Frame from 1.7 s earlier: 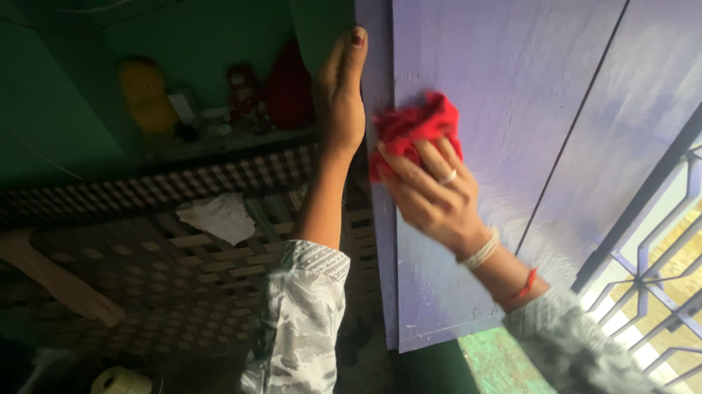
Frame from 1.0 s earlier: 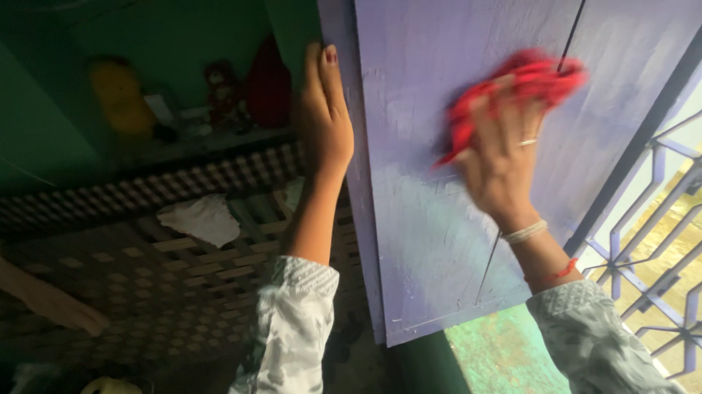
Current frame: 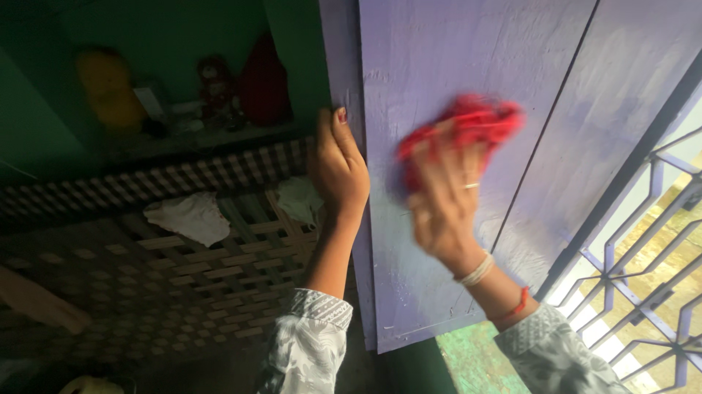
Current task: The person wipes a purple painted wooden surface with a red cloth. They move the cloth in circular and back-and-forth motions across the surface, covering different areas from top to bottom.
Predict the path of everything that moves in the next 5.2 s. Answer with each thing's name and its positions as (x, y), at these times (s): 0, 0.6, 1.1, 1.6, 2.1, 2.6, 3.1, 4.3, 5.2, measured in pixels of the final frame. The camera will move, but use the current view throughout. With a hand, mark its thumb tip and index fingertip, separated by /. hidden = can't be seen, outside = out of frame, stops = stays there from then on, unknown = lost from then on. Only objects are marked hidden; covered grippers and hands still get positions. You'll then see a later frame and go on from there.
red cloth: (461, 134) (595, 101) (517, 112) (422, 112) (636, 69) (537, 122) (518, 150) (612, 137) (543, 161)
left hand: (341, 114)/(347, 121) (342, 114)/(350, 123) (340, 114)/(351, 122) (344, 113)/(356, 118) (343, 92)/(354, 101) (349, 96)/(354, 112) (353, 156)/(353, 166) (345, 153)/(347, 164) (344, 149)/(349, 157)
right hand: (417, 189)/(424, 146) (541, 122)/(555, 88) (486, 145)/(484, 113) (397, 162)/(415, 114) (597, 105)/(661, 51) (516, 141)/(529, 109) (494, 176)/(517, 138) (586, 143)/(637, 119) (516, 174)/(558, 144)

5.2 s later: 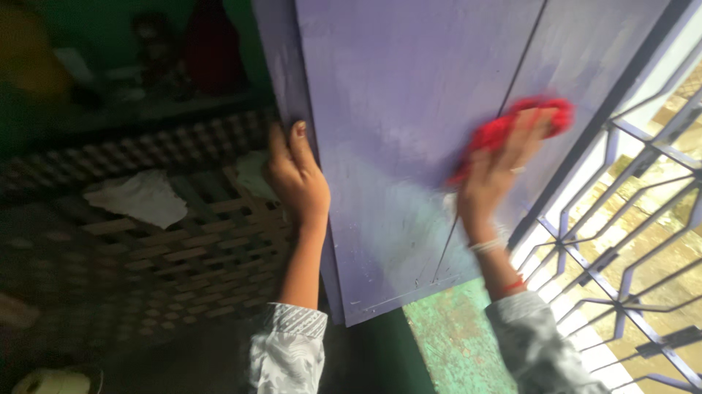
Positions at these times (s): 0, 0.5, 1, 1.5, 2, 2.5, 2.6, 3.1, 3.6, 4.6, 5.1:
red cloth: (511, 131) (369, 131) (344, 150) (342, 159) (340, 166) (357, 195) (390, 179) (380, 217) (427, 219) (498, 162) (450, 189)
left hand: (296, 124)/(303, 133) (294, 129)/(309, 131) (253, 182)/(307, 160) (272, 190)/(312, 171) (279, 196)/(313, 179) (312, 198)/(323, 199) (329, 207)/(317, 190) (339, 211)/(303, 201) (339, 210)/(313, 201) (336, 209)/(310, 196) (332, 211)/(311, 198)
right hand: (483, 145)/(526, 113) (342, 179)/(351, 130) (323, 193)/(329, 153) (321, 201)/(329, 163) (321, 208)/(326, 168) (355, 225)/(356, 192) (384, 206)/(393, 171) (361, 242)/(373, 203) (407, 230)/(438, 202) (470, 170)/(518, 146) (422, 206)/(459, 175)

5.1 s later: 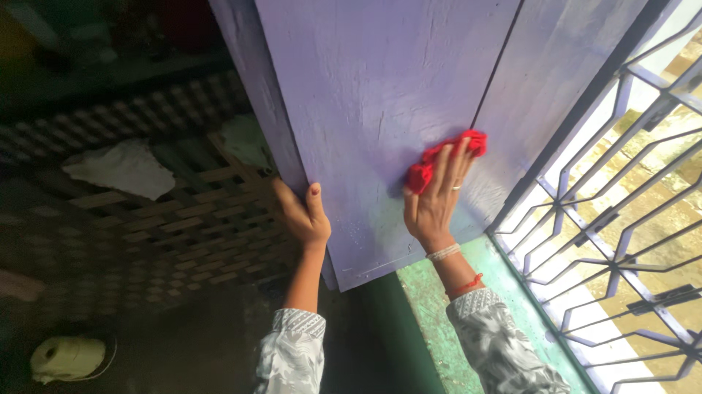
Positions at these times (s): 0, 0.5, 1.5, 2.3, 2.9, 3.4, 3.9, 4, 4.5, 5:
red cloth: (444, 159) (479, 145) (457, 164) (522, 132) (417, 190) (436, 174) (422, 165) (386, 170) (405, 159) (382, 200)
left hand: (314, 187)/(292, 172) (319, 186)/(285, 172) (319, 188)/(297, 181) (316, 192)/(296, 179) (316, 190)/(289, 175) (318, 192)/(287, 177) (301, 204)/(311, 212) (303, 204)/(315, 206) (302, 202)/(319, 200) (300, 202)/(311, 190)
right hand: (414, 178)/(453, 143) (452, 156)/(499, 129) (445, 172)/(484, 148) (518, 136)/(558, 118) (400, 201)/(430, 173) (408, 199)/(444, 166) (404, 182)/(441, 146) (353, 199)/(381, 161) (378, 184)/(397, 154) (375, 225)/(358, 213)

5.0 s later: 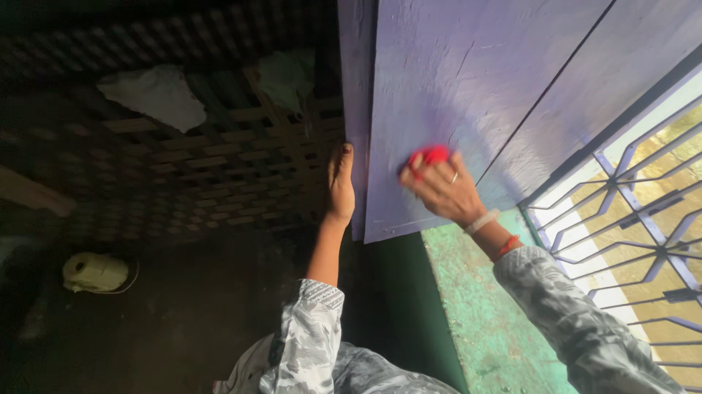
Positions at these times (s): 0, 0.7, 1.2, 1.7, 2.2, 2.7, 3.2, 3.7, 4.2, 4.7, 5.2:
red cloth: (429, 160) (374, 157) (371, 192) (377, 206) (415, 210) (447, 195) (473, 173) (486, 148) (520, 129) (509, 164) (502, 195)
left hand: (346, 151)/(356, 140) (305, 170)/(342, 153) (311, 172)/(349, 160) (328, 192)/(346, 178) (386, 176)/(349, 153) (384, 183)/(349, 160) (381, 183)/(347, 159) (383, 179)/(347, 154) stops
right hand: (416, 185)/(403, 169) (373, 189)/(363, 175) (375, 210)/(363, 208) (382, 230)/(375, 220) (415, 226)/(407, 216) (438, 202)/(433, 199) (475, 178)/(476, 177) (452, 170)/(474, 158) (468, 155)/(504, 138) (483, 168)/(502, 157) (503, 181)/(498, 187)

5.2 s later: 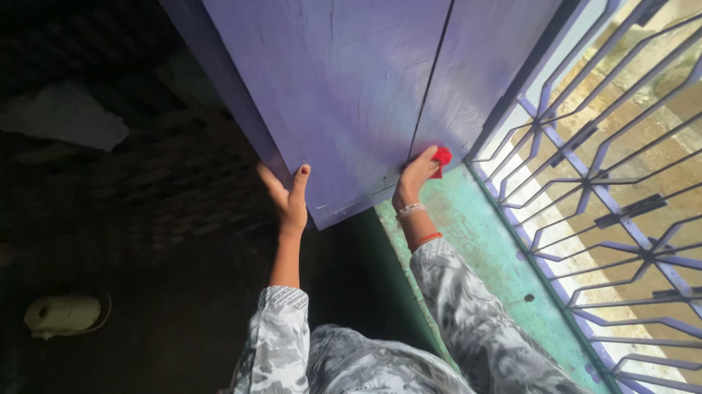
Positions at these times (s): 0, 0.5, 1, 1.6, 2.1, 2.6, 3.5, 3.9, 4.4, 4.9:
red cloth: (440, 160) (453, 152) (483, 115) (487, 119) (503, 92) (501, 97) (445, 168) (465, 154) (444, 164) (442, 165)
right hand: (437, 146)/(437, 152) (445, 137)/(462, 141) (466, 109)/(492, 105) (471, 111)/(497, 111) (484, 98)/(508, 93) (482, 104)/(506, 99) (464, 158)/(451, 164) (458, 148)/(470, 147) (453, 152)/(451, 153) (459, 150)/(451, 149)

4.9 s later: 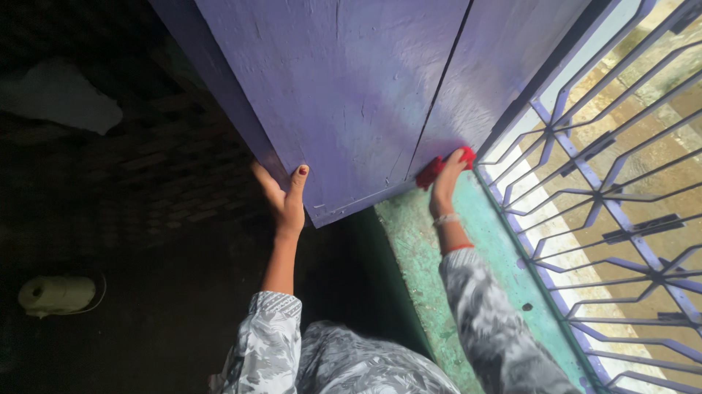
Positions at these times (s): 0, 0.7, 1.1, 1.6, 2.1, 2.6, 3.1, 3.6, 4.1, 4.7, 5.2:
red cloth: (445, 165) (448, 171) (464, 148) (435, 149) (389, 178) (361, 198) (361, 195) (343, 187) (318, 159) (303, 216) (307, 228)
left hand: (303, 168)/(266, 145) (302, 168)/(265, 144) (301, 166)/(267, 145) (301, 166)/(270, 143) (302, 166)/(270, 144) (306, 167)/(277, 147) (301, 208)/(291, 200) (341, 208)/(355, 204) (278, 214)/(289, 209) (271, 235)/(277, 229) (264, 243)/(271, 236)
right hand: (464, 151)/(455, 149) (467, 153)/(441, 169) (459, 135)/(451, 137) (463, 143)/(456, 123) (424, 163)/(395, 155) (393, 167)/(360, 156) (406, 189)/(376, 177) (344, 192)/(341, 176) (317, 186)/(300, 167) (321, 227)/(300, 218) (334, 233)/(318, 227)

